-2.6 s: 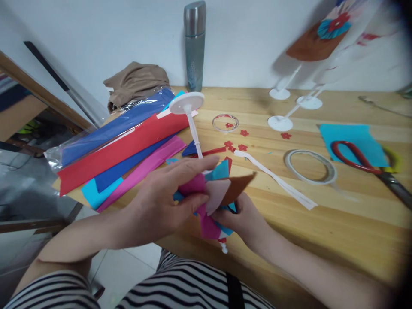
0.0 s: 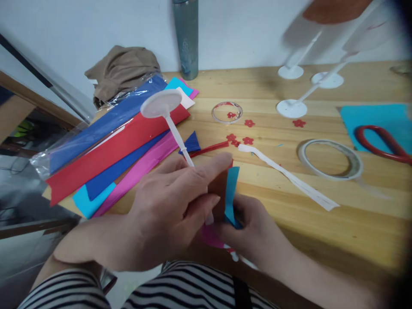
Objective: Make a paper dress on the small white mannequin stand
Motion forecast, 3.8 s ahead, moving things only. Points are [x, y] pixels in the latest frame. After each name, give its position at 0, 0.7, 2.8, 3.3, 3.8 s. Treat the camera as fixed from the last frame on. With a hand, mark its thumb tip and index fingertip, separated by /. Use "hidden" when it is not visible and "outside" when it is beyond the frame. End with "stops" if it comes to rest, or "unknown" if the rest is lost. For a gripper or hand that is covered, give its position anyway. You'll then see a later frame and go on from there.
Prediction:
left hand: [208, 190]/[234, 161] [205, 171]/[224, 154] [181, 197]/[188, 191] [197, 206]/[200, 210] [195, 217]/[196, 219]
right hand: [213, 228]/[217, 222] [207, 220]/[207, 215] [208, 213]/[209, 215] unknown

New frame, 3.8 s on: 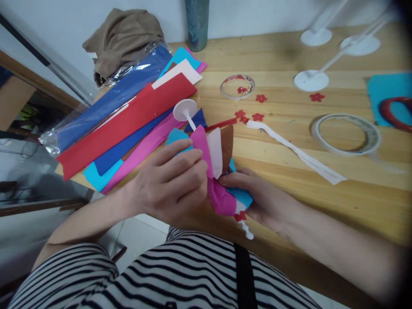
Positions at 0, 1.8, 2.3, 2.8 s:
small white mannequin stand with pink, teal and brown paper dress: [214, 177] [214, 182] [216, 186] [218, 189]
left hand: [201, 181]/[202, 186] [203, 177]/[209, 178] [213, 171]/[201, 185] [219, 171]/[241, 179]

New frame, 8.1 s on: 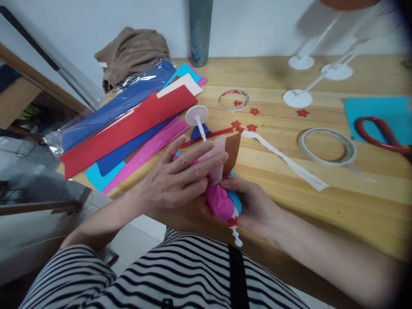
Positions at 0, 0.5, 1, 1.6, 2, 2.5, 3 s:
left hand: [202, 185]/[201, 190] [193, 191]/[198, 194] [187, 189]/[190, 121] [204, 166]/[199, 168] [199, 193]/[209, 165] [199, 190]/[191, 187] [192, 183]/[187, 190]

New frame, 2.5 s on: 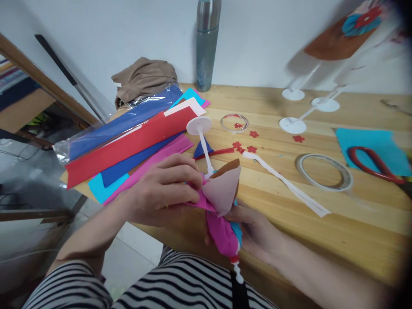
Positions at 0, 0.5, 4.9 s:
left hand: [205, 210]/[197, 206] [197, 202]/[192, 209] [218, 220]/[207, 206]

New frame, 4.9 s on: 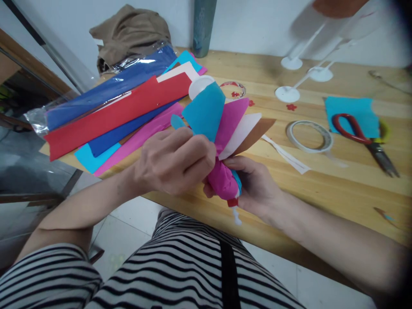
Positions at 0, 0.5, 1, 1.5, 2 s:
small white mannequin stand with pink, teal and brown paper dress: [219, 159] [220, 160] [213, 158] [211, 159] [217, 148]
left hand: [217, 162]/[205, 156] [212, 165]/[197, 174] [199, 161]/[197, 171] [197, 167]/[200, 169] [198, 162]/[202, 168]

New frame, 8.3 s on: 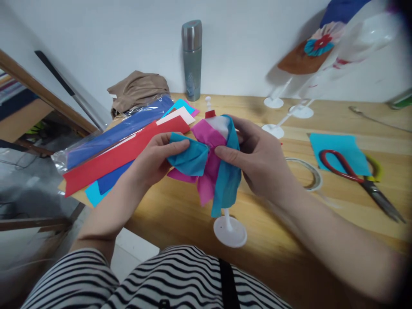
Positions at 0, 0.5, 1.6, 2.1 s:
left hand: [196, 142]/[185, 149] [200, 173]/[193, 144] [207, 175]/[204, 173] [204, 169]/[199, 168]

